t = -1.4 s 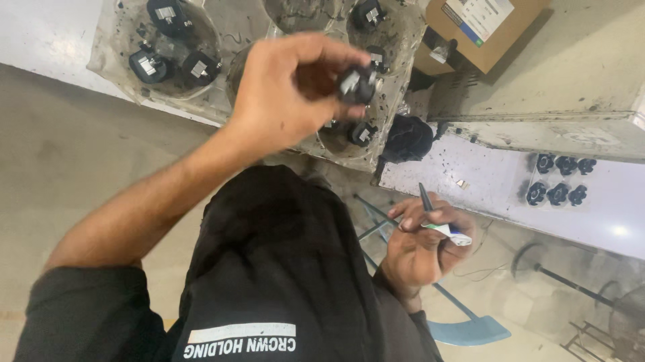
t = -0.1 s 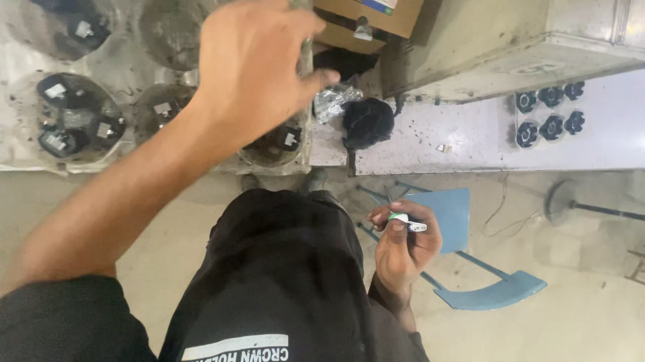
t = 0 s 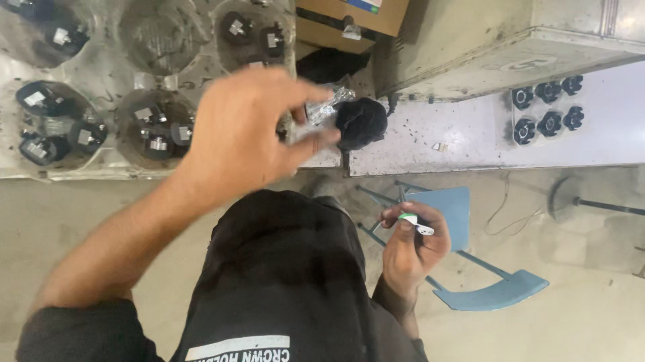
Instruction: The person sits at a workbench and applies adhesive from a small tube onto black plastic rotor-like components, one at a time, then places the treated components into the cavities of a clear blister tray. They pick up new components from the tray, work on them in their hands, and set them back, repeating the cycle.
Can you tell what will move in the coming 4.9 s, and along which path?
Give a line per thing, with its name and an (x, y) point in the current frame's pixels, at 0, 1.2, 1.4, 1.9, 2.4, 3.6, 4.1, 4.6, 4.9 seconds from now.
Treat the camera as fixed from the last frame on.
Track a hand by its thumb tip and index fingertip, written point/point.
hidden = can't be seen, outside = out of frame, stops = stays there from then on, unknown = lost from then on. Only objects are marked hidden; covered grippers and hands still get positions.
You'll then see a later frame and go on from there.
small adhesive tube with black nozzle: (412, 220) (549, 212) (550, 198) (610, 138) (562, 133) (564, 157) (561, 161) (553, 172) (550, 178)
black stator with metal hub: (524, 131) (524, 131) (524, 131) (524, 131) (524, 131) (514, 127) (547, 158) (546, 144) (562, 153)
left hand: (325, 140)/(320, 104) (498, 191)/(501, 173) (496, 184)/(497, 166) (529, 137)/(524, 123) (479, 34)/(483, 19) (525, 142)/(506, 131) (551, 170)/(538, 155) (545, 154)/(536, 127) (562, 157)/(558, 143)
right hand: (406, 217)/(407, 207) (537, 211)/(554, 206) (539, 198)/(553, 191) (600, 140)/(611, 132) (556, 136)/(564, 128) (562, 156)/(565, 154) (559, 162)/(561, 158) (549, 170)/(550, 168) (546, 176)/(547, 173)

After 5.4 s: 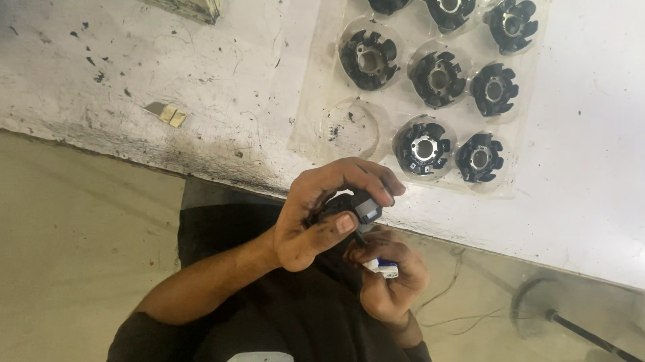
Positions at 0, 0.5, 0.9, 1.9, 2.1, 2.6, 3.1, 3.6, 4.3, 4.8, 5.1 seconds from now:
small adhesive tube with black nozzle: (376, 263) (373, 267) (370, 267) (381, 269) (379, 266) (383, 264) (411, 256) (404, 252) (432, 249) (367, 258) (369, 266)
black stator with metal hub: (349, 209) (341, 208) (332, 200) (337, 204) (336, 203) (339, 202) (348, 140) (350, 133) stops
black stator with metal hub: (369, 59) (369, 59) (369, 59) (369, 59) (369, 59) (369, 59) (369, 59) (372, 63) (375, 197) (336, 179) (322, 217)
left hand: (348, 221)/(377, 203) (340, 213)/(369, 196) (314, 191)/(342, 169) (317, 184)/(347, 168) (318, 182)/(347, 168) (320, 178)/(352, 171) (344, 113)/(363, 107) (376, 86)/(360, 69) (377, 254)/(359, 186) (307, 196)/(347, 138) (337, 237)/(359, 203)
right hand: (374, 260)/(365, 254) (367, 259)/(361, 255) (364, 258)/(359, 256) (372, 255)/(370, 257) (370, 252)/(368, 255) (370, 252)/(369, 258) (410, 253)/(400, 247) (405, 252)/(397, 245) (428, 253)/(430, 237) (360, 253)/(362, 243) (359, 258)/(355, 252)

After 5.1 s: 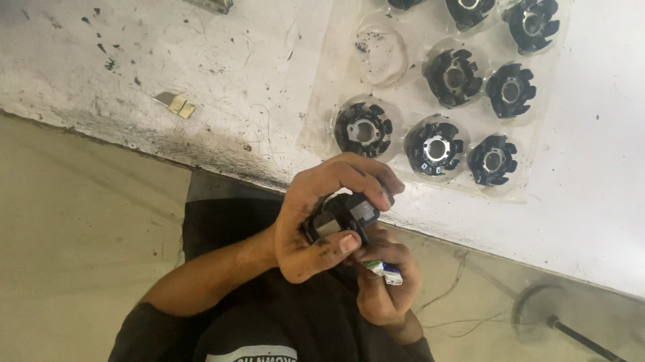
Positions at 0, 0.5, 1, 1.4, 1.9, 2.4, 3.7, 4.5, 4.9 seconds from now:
small adhesive tube with black nozzle: (379, 267) (379, 269) (376, 272) (376, 266) (390, 277) (385, 270) (426, 250) (428, 264) (384, 267)
black stator with metal hub: (341, 218) (342, 217) (339, 209) (338, 192) (344, 199) (344, 201) hidden (385, 56) (385, 56)
black stator with metal hub: (453, 77) (453, 77) (453, 77) (453, 77) (453, 77) (453, 77) (453, 77) (409, 198) (345, 172)
left hand: (351, 239)/(374, 204) (357, 239)/(378, 210) (350, 230)/(372, 202) (324, 189)/(353, 166) (317, 175)/(356, 160) (321, 176)/(360, 167) (425, 57)/(427, 45) (393, 222)/(407, 163) (310, 183)/(358, 131)
right hand: (368, 259)/(365, 253) (368, 264)/(361, 264) (364, 267)/(356, 266) (365, 260)/(360, 262) (374, 259)/(375, 260) (371, 259)/(368, 259) (426, 253)/(428, 241) (428, 268)/(430, 256) (381, 265)/(388, 257)

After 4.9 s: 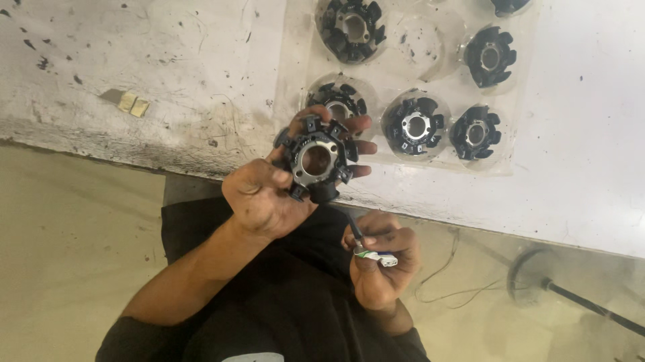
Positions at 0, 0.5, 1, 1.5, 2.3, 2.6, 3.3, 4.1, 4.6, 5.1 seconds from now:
small adhesive tube with black nozzle: (370, 254) (362, 250) (360, 254) (360, 260) (369, 264) (366, 271) (366, 270) (389, 283) (471, 251) (534, 152)
black stator with metal hub: (316, 159) (313, 186) (320, 195) (325, 198) (317, 195) (322, 214) (330, 215) (322, 181) (424, 38) (564, 121)
left hand: (279, 174)/(328, 112) (279, 150)/(326, 147) (289, 160)/(336, 160) (298, 165)/(343, 168) (303, 209)/(326, 174) (316, 234)/(340, 195) (316, 233)/(344, 197) (292, 156)/(328, 138) outside/(422, 18) outside
right hand: (366, 253)/(373, 243) (350, 244)/(362, 239) (351, 246)/(361, 245) (351, 249)/(364, 252) (358, 264)/(354, 252) (357, 272)/(347, 269) (352, 269)/(344, 272) (379, 281)/(373, 276) (467, 254)/(467, 239) (534, 148)/(535, 134)

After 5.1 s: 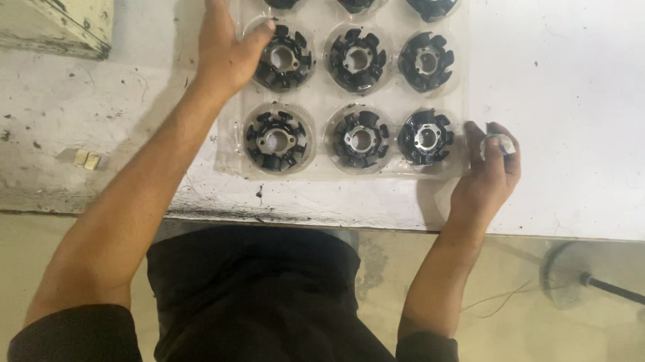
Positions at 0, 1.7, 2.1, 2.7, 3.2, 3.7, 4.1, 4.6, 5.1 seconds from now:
small adhesive tube with black nozzle: (498, 145) (611, 225) (638, 259) (345, 200) (351, 215) (356, 272) (312, 294) (313, 297) (307, 308)
black stator with metal hub: hidden hidden hidden (282, 208) (291, 206) (256, 221) (233, 250) (241, 246) (233, 246)
clear blister tray of stators: (351, 65) (513, 110) (516, 84) stops
right hand: (497, 140)/(496, 127) (616, 221)/(621, 213) (643, 246)/outside (346, 201)/(339, 182) (345, 215)/(349, 199) (353, 273)/(351, 251) (307, 291)/(294, 291) (297, 293)/(294, 300) (292, 306)/(290, 308)

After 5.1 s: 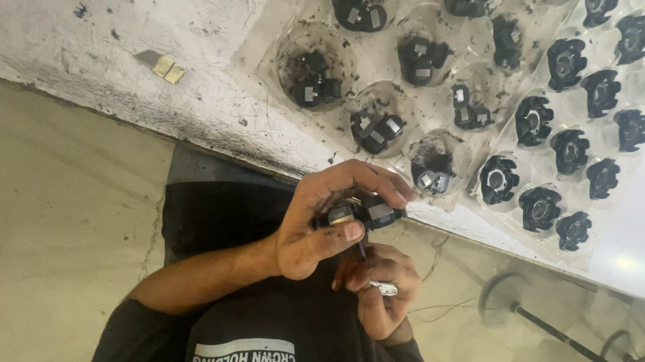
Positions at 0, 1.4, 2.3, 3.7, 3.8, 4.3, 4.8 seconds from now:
small adhesive tube with black nozzle: (378, 285) (395, 265) (382, 260) (441, 236) (435, 241) (408, 274) (399, 271)
black stator with metal hub: (360, 212) (342, 192) (348, 196) (365, 176) (379, 182) (404, 203) (397, 210)
left hand: (355, 229)/(385, 204) (313, 159)/(357, 153) (324, 164)/(363, 162) (346, 152)/(366, 133) (366, 161)/(380, 139) (401, 225)/(400, 181) (395, 240)/(397, 194)
right hand: (367, 280)/(356, 281) (388, 261)/(399, 253) (368, 248)/(385, 255) (436, 235)/(437, 229) (431, 240)/(432, 233) (397, 266)/(397, 258) (391, 263)/(390, 255)

